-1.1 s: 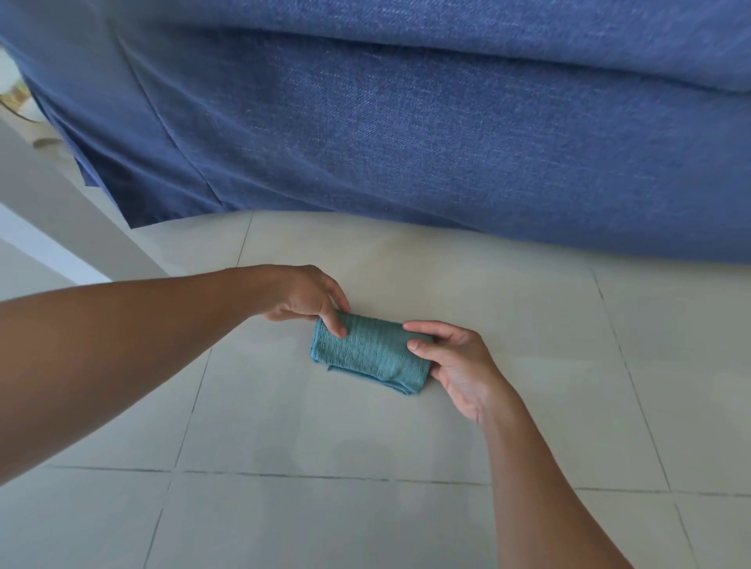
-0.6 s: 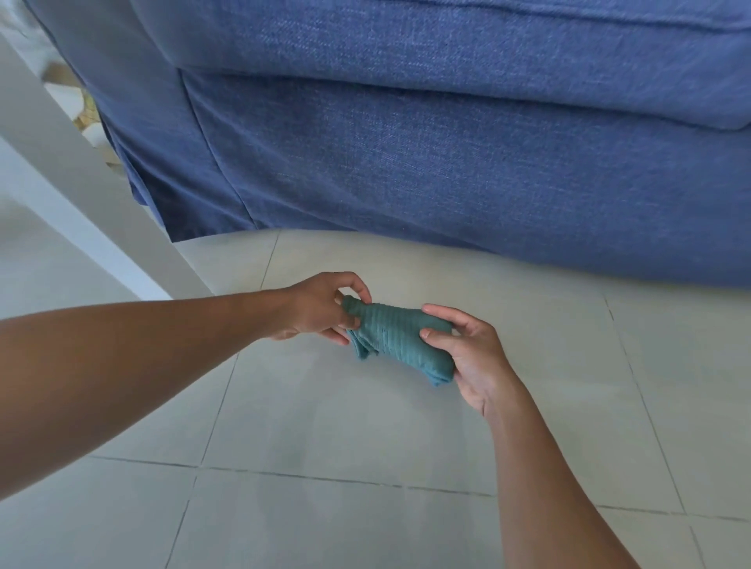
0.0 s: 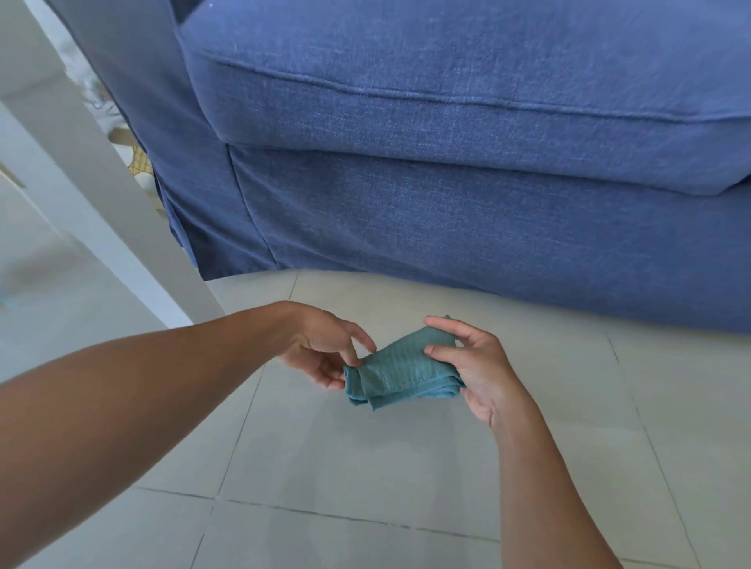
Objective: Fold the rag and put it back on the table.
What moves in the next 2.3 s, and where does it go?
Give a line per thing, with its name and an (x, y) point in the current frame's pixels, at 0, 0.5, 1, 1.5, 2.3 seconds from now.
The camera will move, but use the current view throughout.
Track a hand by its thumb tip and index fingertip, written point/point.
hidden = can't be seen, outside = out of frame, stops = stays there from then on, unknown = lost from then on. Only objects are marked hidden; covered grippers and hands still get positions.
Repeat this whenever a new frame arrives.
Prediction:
teal folded rag: (405, 367) (413, 349) (381, 289) outside hidden
left hand: (350, 368)/(377, 357) (377, 354)/(387, 325) (346, 288)/(360, 257) outside unknown
right hand: (420, 352)/(420, 321) (431, 347)/(433, 313) (387, 290)/(387, 253) outside unknown

